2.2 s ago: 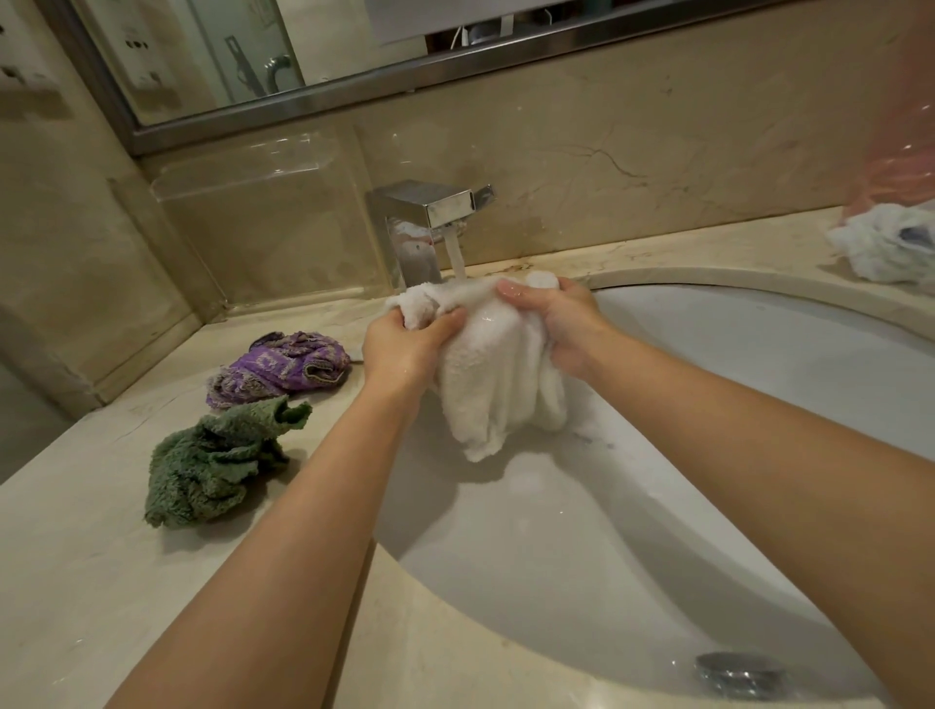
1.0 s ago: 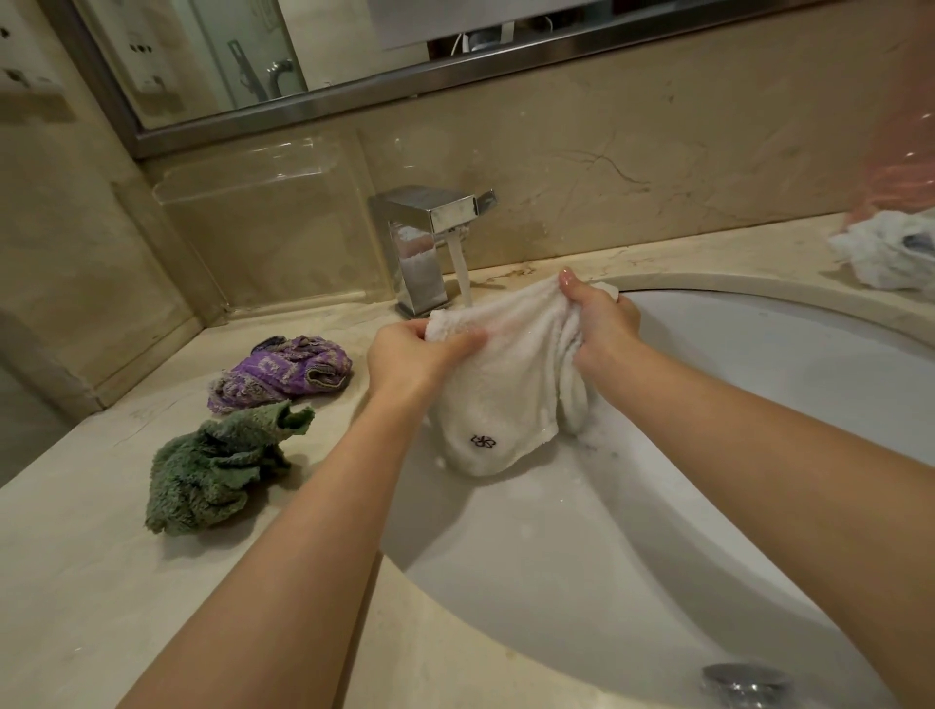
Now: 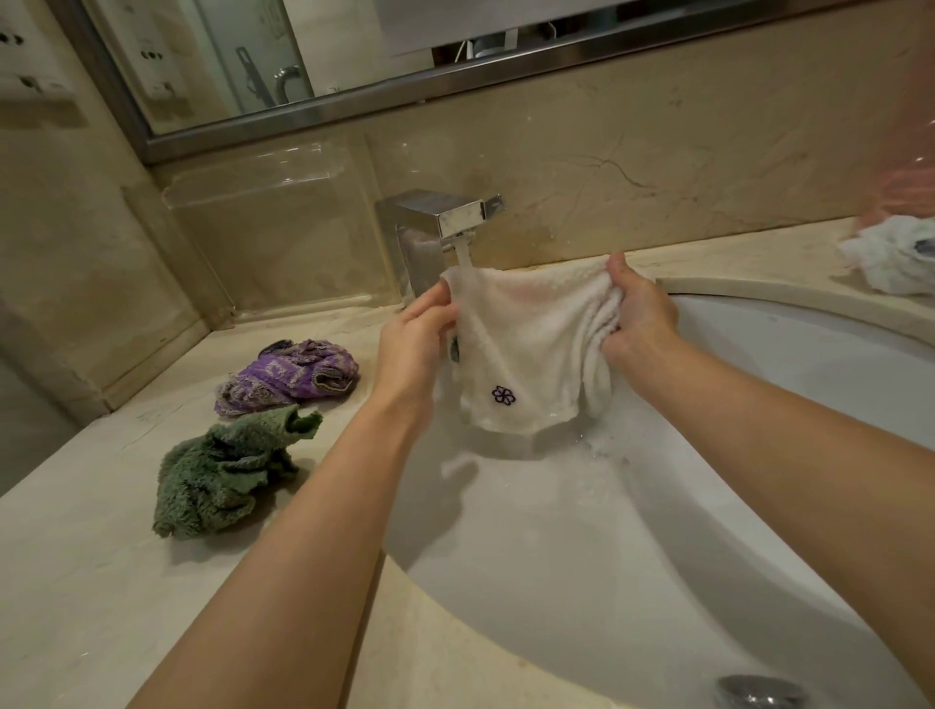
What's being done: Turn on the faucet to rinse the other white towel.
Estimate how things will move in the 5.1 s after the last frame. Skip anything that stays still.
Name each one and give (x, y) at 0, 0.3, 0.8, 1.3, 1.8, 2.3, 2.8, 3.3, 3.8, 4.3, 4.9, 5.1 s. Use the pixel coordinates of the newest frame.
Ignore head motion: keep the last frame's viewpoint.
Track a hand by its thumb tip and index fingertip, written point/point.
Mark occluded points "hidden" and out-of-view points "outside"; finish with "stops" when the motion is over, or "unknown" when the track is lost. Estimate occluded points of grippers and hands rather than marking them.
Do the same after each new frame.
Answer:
white towel with purple flower: (529, 345) (529, 345) (517, 329) (504, 338) (472, 358) (495, 386) (476, 375) (452, 354) (469, 346) (487, 356) (482, 351) (483, 348)
left hand: (458, 310)/(462, 274) (435, 305)/(454, 277) (469, 303)/(436, 253) (461, 313)/(409, 250) (383, 338)/(353, 281) (504, 349)/(485, 362) (423, 295)/(439, 323) (365, 283)/(405, 299) (378, 282)/(412, 293) (441, 295)/(455, 317) (401, 288)/(384, 274) (420, 284)/(409, 269)
right hand: (597, 249)/(604, 272) (598, 246)/(603, 270) (590, 236)/(588, 263) (570, 243)/(562, 269) (511, 294)/(526, 283) (517, 290)/(529, 284) (487, 314)/(492, 322) (485, 314)/(497, 333) (499, 285)/(492, 300) (521, 264)/(514, 273) (554, 253)/(537, 280) (519, 243)/(508, 267)

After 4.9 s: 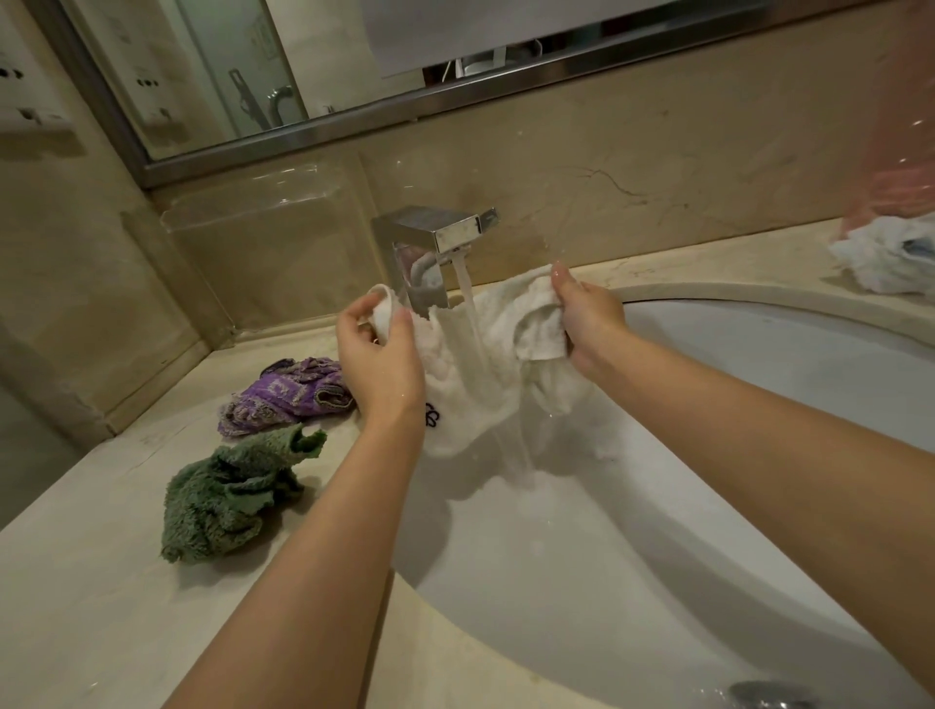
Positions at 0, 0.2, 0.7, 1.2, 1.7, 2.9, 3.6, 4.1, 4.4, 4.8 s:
white towel with purple flower: (482, 363) (483, 360) (466, 383) (490, 375) (481, 332) (485, 386) (474, 341) (519, 360) (499, 366) (482, 378)
left hand: (400, 304)/(383, 290) (418, 299)/(407, 285) (460, 335)/(433, 320) (436, 362)/(451, 326) (438, 307)/(502, 348) (448, 324)/(468, 340) (447, 312)/(458, 332) (500, 315)/(478, 316) (459, 322)/(482, 350) (480, 361)/(504, 388)
right hand: (549, 263)/(534, 290) (514, 255)/(505, 278) (496, 313)/(456, 295) (472, 294)/(473, 323) (495, 265)/(484, 280) (466, 318)/(454, 346) (481, 270)/(469, 294) (495, 313)/(491, 340) (491, 300)/(484, 319) (467, 299)/(483, 337)

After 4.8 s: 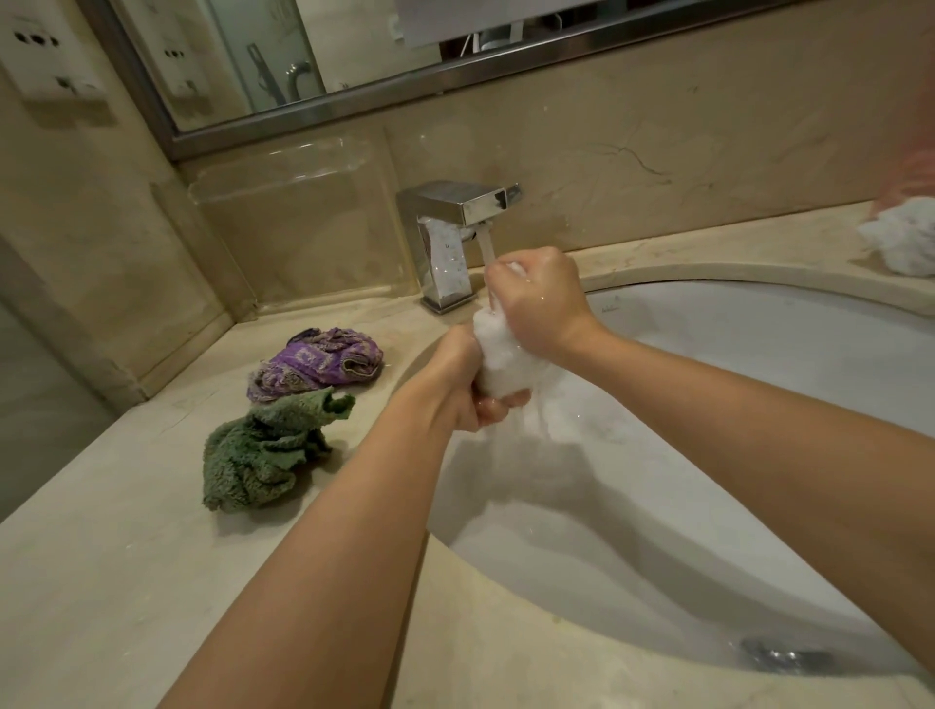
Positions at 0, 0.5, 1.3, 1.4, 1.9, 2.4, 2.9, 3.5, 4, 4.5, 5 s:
white towel with purple flower: (504, 351) (527, 337) (499, 367) (498, 373) (513, 326) (491, 338) (495, 362) (510, 359) (456, 305) (551, 334) (569, 356)
left hand: (502, 334)/(525, 361) (486, 288)/(485, 268) (479, 345)/(499, 376) (481, 350)/(505, 379) (460, 300)/(486, 315) (442, 301)/(469, 354) (499, 345)/(514, 368) (493, 347)/(518, 373) (433, 341)/(460, 324) (491, 286)/(504, 326) (510, 309)/(537, 347)
right hand: (492, 271)/(506, 310) (530, 272)/(508, 332) (484, 300)/(495, 318) (486, 302)/(499, 324) (510, 267)/(499, 324) (499, 290)/(514, 330) (484, 282)/(519, 316) (492, 290)/(522, 318) (533, 144)/(518, 178) (534, 277)/(524, 360) (571, 297)/(602, 361)

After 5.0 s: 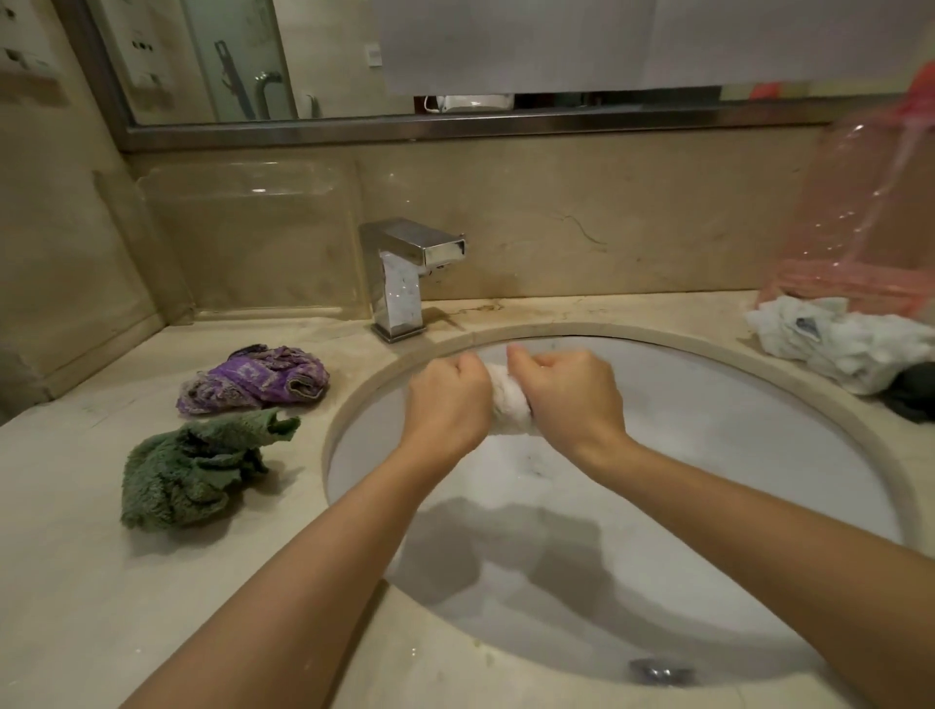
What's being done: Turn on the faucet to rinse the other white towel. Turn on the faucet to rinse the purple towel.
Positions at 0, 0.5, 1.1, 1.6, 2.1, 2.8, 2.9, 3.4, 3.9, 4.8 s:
white towel with purple flower: (507, 398) (521, 417) (714, 420) (786, 382) (852, 348) stops
purple patterned towel: (256, 380) (256, 380) (256, 380) (256, 380) (256, 380) (256, 380) (256, 380) (455, 372) (447, 376) (428, 377)
left hand: (458, 349)/(480, 387) (485, 396)/(512, 426) (725, 455)/(693, 357) (711, 471)/(738, 416) (611, 447)/(625, 453) (278, 379)/(275, 345) (292, 363)/(279, 347) (437, 343)/(475, 357) (427, 343)/(464, 350) (408, 310)/(422, 321)
right hand: (513, 345)/(536, 406) (522, 353)/(565, 406) (699, 453)/(704, 386) (899, 383)/(907, 310) (662, 403)/(631, 411) (417, 443)/(387, 453) (435, 426)/(408, 434) (544, 364)/(534, 315) (491, 278)/(469, 209) (438, 333)/(429, 340)

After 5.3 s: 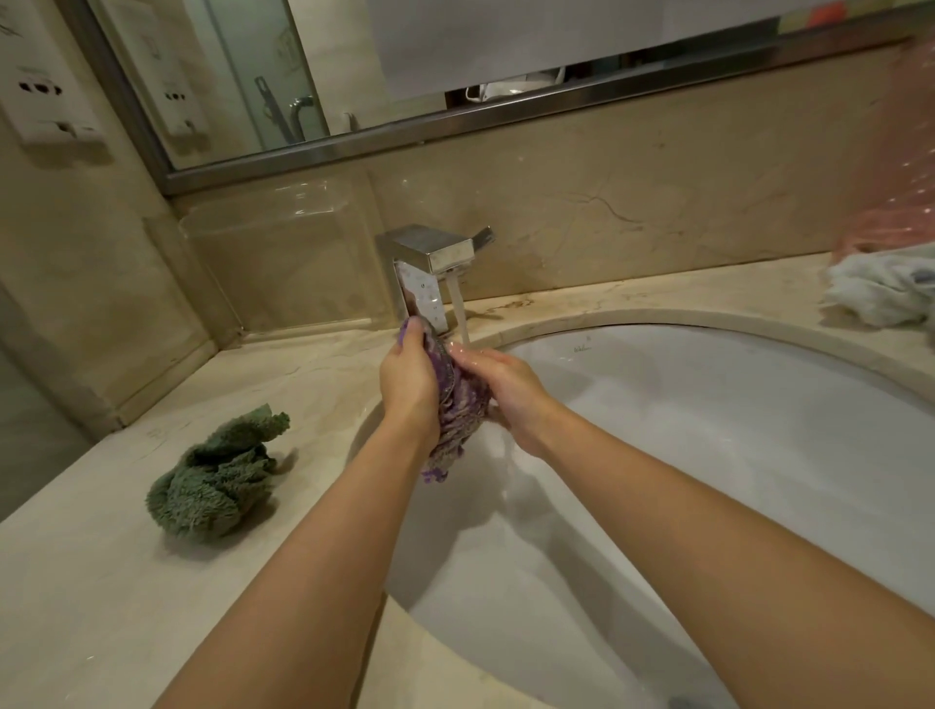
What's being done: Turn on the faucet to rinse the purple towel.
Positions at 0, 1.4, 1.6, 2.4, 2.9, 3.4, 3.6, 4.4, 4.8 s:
purple patterned towel: (454, 399) (484, 428) (495, 432) (520, 416) (518, 413) (512, 423) (509, 426) (479, 411) (484, 431)
left hand: (424, 315)/(449, 334) (490, 343)/(476, 364) (507, 390)/(490, 400) (483, 358)/(478, 359) (470, 344)/(471, 343) (518, 358)/(495, 378) (509, 380)/(501, 394) (429, 331)/(446, 341) (460, 345)/(450, 353)
right hand: (446, 347)/(440, 361) (523, 343)/(504, 360) (531, 328)/(515, 347) (596, 339)/(577, 369) (593, 338)/(575, 367) (582, 329)/(558, 355) (572, 328)/(551, 360) (493, 387)/(492, 397) (484, 391)/(480, 372)

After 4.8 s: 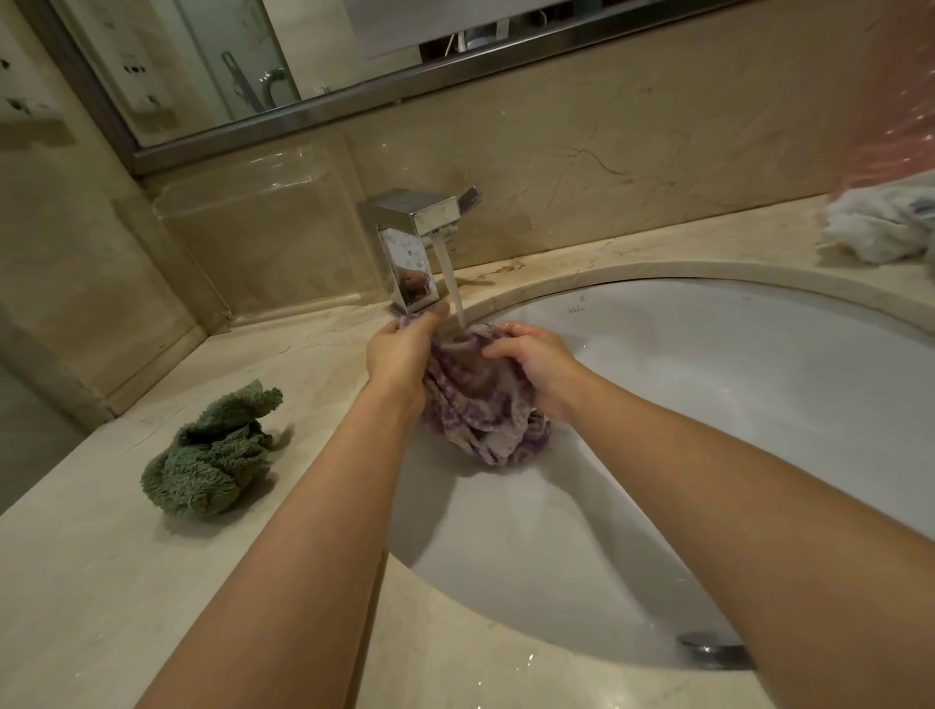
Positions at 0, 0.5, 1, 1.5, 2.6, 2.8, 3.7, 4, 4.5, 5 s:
purple patterned towel: (482, 398) (484, 394) (481, 383) (477, 391) (467, 387) (457, 380) (485, 370) (499, 369) (504, 391) (496, 379)
left hand: (452, 311)/(443, 321) (422, 344)/(439, 335) (452, 311)/(438, 308) (451, 300)/(450, 318) (442, 290)/(435, 302) (404, 277)/(411, 297) (447, 324)/(458, 295) (474, 289)/(511, 360) (467, 285)/(507, 336) (414, 275)/(465, 305)
right hand: (479, 357)/(474, 338) (499, 324)/(492, 337) (485, 342)/(478, 343) (477, 316)/(468, 323) (485, 315)/(462, 357) (445, 340)/(446, 377) (459, 335)/(450, 334) (469, 309)/(461, 314) (470, 310)/(456, 322) (484, 315)/(491, 304)

